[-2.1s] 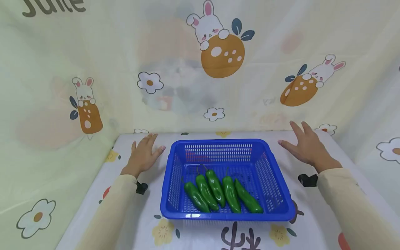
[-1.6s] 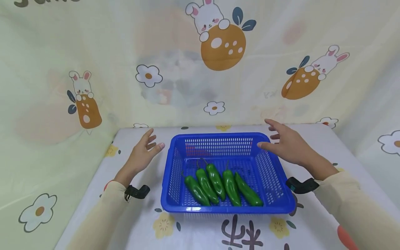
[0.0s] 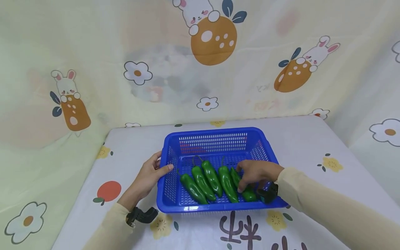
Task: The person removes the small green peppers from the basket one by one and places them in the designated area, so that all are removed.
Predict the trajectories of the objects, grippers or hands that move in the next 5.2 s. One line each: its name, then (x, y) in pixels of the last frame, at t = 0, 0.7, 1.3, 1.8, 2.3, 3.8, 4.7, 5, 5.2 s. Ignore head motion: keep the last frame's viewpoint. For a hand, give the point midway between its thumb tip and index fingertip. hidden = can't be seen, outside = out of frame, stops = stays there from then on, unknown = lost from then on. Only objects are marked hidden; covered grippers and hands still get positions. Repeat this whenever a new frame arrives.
small green pepper: (244, 187) (241, 185) (244, 164) (271, 146) (285, 144) (290, 151) (290, 153) (288, 153) (287, 152)
right hand: (244, 180) (241, 180) (245, 159) (271, 140) (286, 139) (293, 148) stops

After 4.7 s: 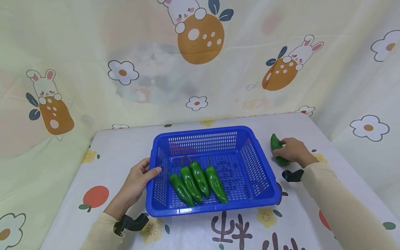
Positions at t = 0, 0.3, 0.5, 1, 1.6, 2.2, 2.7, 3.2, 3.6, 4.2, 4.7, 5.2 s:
small green pepper: (216, 184) (216, 184) (216, 184) (216, 184) (216, 184) (216, 184) (216, 184) (217, 184) (217, 184) (218, 185) (219, 182) (224, 171)
right hand: (282, 148) (282, 149) (281, 148) (279, 140) (260, 132) (228, 146) (219, 162) (220, 170) (218, 174) (217, 176) (218, 172) (223, 161)

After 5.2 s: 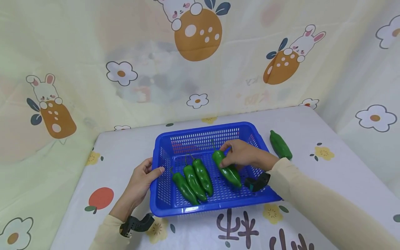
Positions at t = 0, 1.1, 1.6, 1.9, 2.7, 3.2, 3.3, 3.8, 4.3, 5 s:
small green pepper: (227, 169) (244, 153) (253, 147) (259, 143) (275, 138) (281, 135) (283, 135) (289, 136) (294, 137) (292, 141)
right hand: (226, 159) (242, 142) (251, 136) (258, 132) (273, 126) (280, 124) (282, 124) (289, 125) (294, 126) (293, 132)

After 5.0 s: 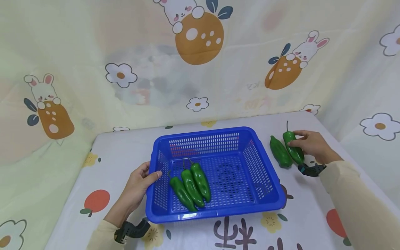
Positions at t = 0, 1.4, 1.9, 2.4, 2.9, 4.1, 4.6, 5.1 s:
small green pepper: (293, 148) (288, 151) (284, 154) stops
right hand: (294, 138) (294, 142) (295, 138) (279, 127) (241, 135) (203, 164) (201, 168) (203, 169)

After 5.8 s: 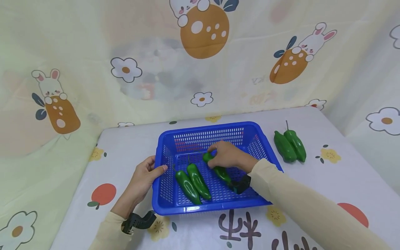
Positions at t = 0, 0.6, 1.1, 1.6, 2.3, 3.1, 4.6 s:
small green pepper: (219, 171) (228, 158) (239, 150) (251, 143) (269, 137) (293, 133) (307, 140)
right hand: (215, 158) (225, 146) (235, 138) (248, 131) (269, 123) (294, 120) (311, 130)

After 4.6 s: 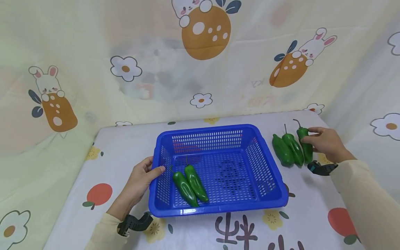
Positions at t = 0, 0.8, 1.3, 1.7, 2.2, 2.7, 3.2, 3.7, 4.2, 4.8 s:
right hand: (309, 134) (308, 137) (307, 139) (306, 134) (277, 120) (233, 135) (207, 156) (199, 168) (199, 174) (198, 176)

